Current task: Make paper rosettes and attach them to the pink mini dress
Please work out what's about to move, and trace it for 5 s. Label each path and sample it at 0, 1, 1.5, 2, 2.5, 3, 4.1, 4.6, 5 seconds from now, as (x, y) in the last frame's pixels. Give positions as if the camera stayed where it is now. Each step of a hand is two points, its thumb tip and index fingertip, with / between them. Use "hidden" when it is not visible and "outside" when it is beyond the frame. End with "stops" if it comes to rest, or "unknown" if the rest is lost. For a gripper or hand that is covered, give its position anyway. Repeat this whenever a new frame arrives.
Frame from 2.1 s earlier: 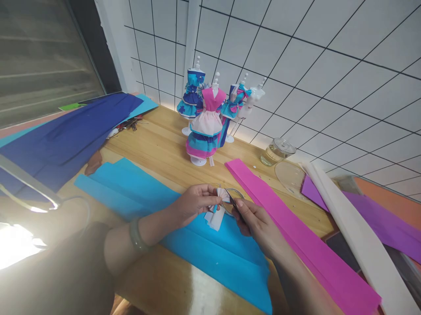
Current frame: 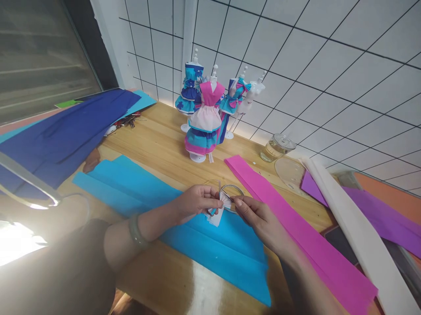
white pleated paper rosette with blue strip: (220, 203) (221, 203) (221, 204) (223, 211) (223, 211) (224, 209) (227, 203) (222, 207) (220, 198)
black and yellow thread snips: (231, 199) (231, 200) (232, 200) (229, 205) (229, 204) (236, 196) (249, 195) (243, 197) (242, 197)
left hand: (225, 205)/(224, 204) (225, 205)/(223, 204) (227, 207)/(223, 207) (226, 214)/(224, 213) (227, 215)/(224, 214) (228, 213)/(225, 212) (227, 205)/(226, 203) (226, 208)/(226, 195) (224, 200)/(223, 187)
right hand: (238, 201)/(234, 212) (237, 200)/(236, 215) (240, 202)/(229, 197) (238, 206)/(233, 218) (238, 207)/(236, 222) (242, 198)/(236, 209) (234, 201)/(236, 181) (232, 203)/(231, 186) (229, 203)/(229, 187)

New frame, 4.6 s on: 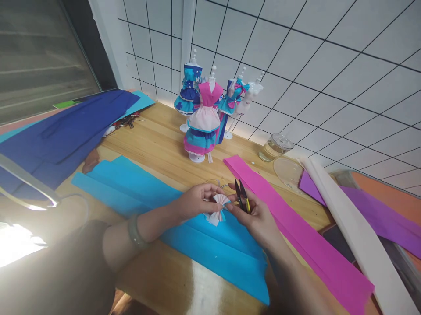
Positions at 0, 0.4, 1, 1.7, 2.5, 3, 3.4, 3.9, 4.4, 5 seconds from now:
white pleated paper rosette with blue strip: (221, 207) (219, 198) (220, 203) (223, 203) (217, 196) (219, 194) (219, 194) (219, 195) (223, 200) (219, 197)
black and yellow thread snips: (242, 196) (241, 197) (239, 202) (243, 196) (237, 188) (234, 201) (233, 198) (238, 192) (240, 198) (238, 197)
left hand: (225, 207)/(225, 195) (223, 199)/(222, 187) (224, 201)/(223, 187) (224, 203)/(221, 185) (219, 194)/(219, 183) (218, 193)/(218, 182) (220, 194)/(219, 183) (221, 195)/(221, 186) (226, 203)/(227, 202) (221, 194)/(224, 198)
right hand: (230, 202)/(230, 185) (227, 202)/(228, 186) (229, 204)/(228, 186) (230, 201)/(232, 183) (236, 195)/(230, 187) (228, 204)/(225, 193) (229, 203)/(226, 194) (239, 194)/(228, 192) (228, 201)/(227, 203) (230, 198)/(226, 199)

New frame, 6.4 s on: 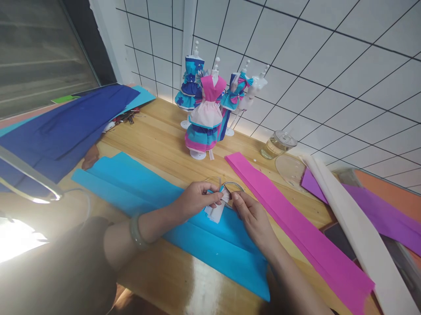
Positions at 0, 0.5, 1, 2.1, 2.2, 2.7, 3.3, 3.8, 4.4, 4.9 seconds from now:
black and yellow thread snips: (230, 192) (251, 185) (253, 193) stops
left hand: (225, 194)/(225, 197) (225, 193)/(226, 199) (222, 184)/(230, 192) (228, 199)/(230, 196) (228, 199)/(229, 197) (226, 197)/(224, 197) (226, 199)/(224, 199) (225, 196)/(223, 198) (224, 201)/(220, 201) (227, 203)/(226, 200)
right hand: (234, 195)/(232, 208) (248, 189)/(249, 187) (240, 191)/(234, 192) (230, 199)/(227, 204) (229, 200)/(226, 204) (229, 200)/(223, 202) (230, 198)/(228, 203) (229, 198)/(227, 204) (230, 205)/(227, 211) (226, 204)/(220, 207)

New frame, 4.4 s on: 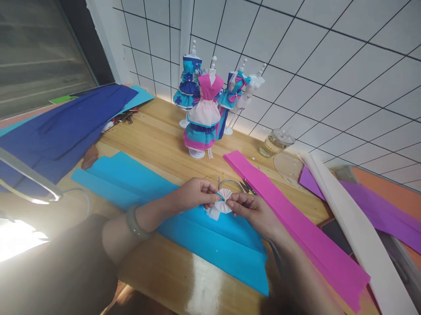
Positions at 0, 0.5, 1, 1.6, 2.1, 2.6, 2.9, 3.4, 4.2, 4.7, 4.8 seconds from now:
white pleated paper rosette with blue strip: (224, 200) (220, 199) (221, 203) (221, 194) (226, 192) (222, 187) (219, 168) (223, 144) (255, 141) (246, 137) (243, 138)
pink mini dress on a mannequin stand: (205, 115) (205, 115) (205, 115) (205, 115) (205, 115) (205, 115) (203, 116) (201, 120) (217, 136) (232, 148) (233, 149)
left hand: (222, 198)/(219, 199) (225, 200)/(224, 198) (225, 200)/(224, 201) (222, 193)/(221, 195) (218, 180)/(217, 171) (192, 119)/(186, 109) (203, 108)/(188, 93) (208, 110)/(185, 84) (226, 125)/(214, 93) (246, 144)/(236, 105) (247, 145)/(237, 105)
right hand: (228, 202)/(226, 208) (225, 201)/(218, 204) (228, 196)/(226, 198) (227, 194)/(222, 193) (231, 193)/(226, 199) (227, 188)/(222, 194) (224, 167)/(217, 175) (226, 152)/(222, 147) (256, 146)/(251, 144) (259, 151)/(252, 136) (258, 152)/(249, 136)

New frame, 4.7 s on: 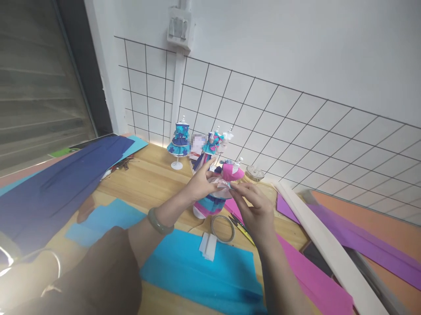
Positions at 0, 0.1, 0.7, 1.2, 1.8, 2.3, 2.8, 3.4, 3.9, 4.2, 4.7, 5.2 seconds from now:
left hand: (227, 187)/(217, 158) (228, 188)/(218, 158) (231, 188)/(221, 160) stops
right hand: (236, 194)/(229, 184) (235, 194)/(227, 184) (236, 192)/(228, 186) (235, 191)/(232, 182) (237, 190)/(230, 184) (238, 191)/(228, 184) (237, 188)/(236, 183) (233, 187)/(244, 186) (236, 187)/(246, 188) (234, 188)/(244, 188) (236, 187)/(246, 192) (236, 188)/(246, 192)

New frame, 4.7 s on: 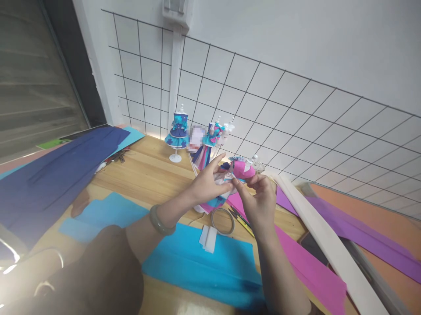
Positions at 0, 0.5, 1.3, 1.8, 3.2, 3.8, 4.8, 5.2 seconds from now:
white pleated paper rosette with blue strip: (230, 178) (232, 179) (233, 178) (234, 177) (234, 179) (233, 181) (240, 185) (248, 198)
pink mini dress on a mannequin stand: (224, 187) (223, 189) (222, 189) (222, 192) (221, 192) (221, 192) (226, 192) (237, 193)
left hand: (235, 184)/(226, 154) (234, 177)/(224, 153) (233, 177)/(227, 154) (233, 178)/(227, 155) (232, 179)/(232, 164) (232, 179)/(233, 166) (237, 186)/(234, 164) (247, 200)/(248, 178)
right hand: (238, 181)/(249, 186) (239, 181)/(248, 186) (239, 182)/(245, 185) (240, 182)/(245, 185) (240, 182)/(244, 183) (239, 183)/(244, 183) (261, 179)/(263, 172) (278, 179)/(277, 178)

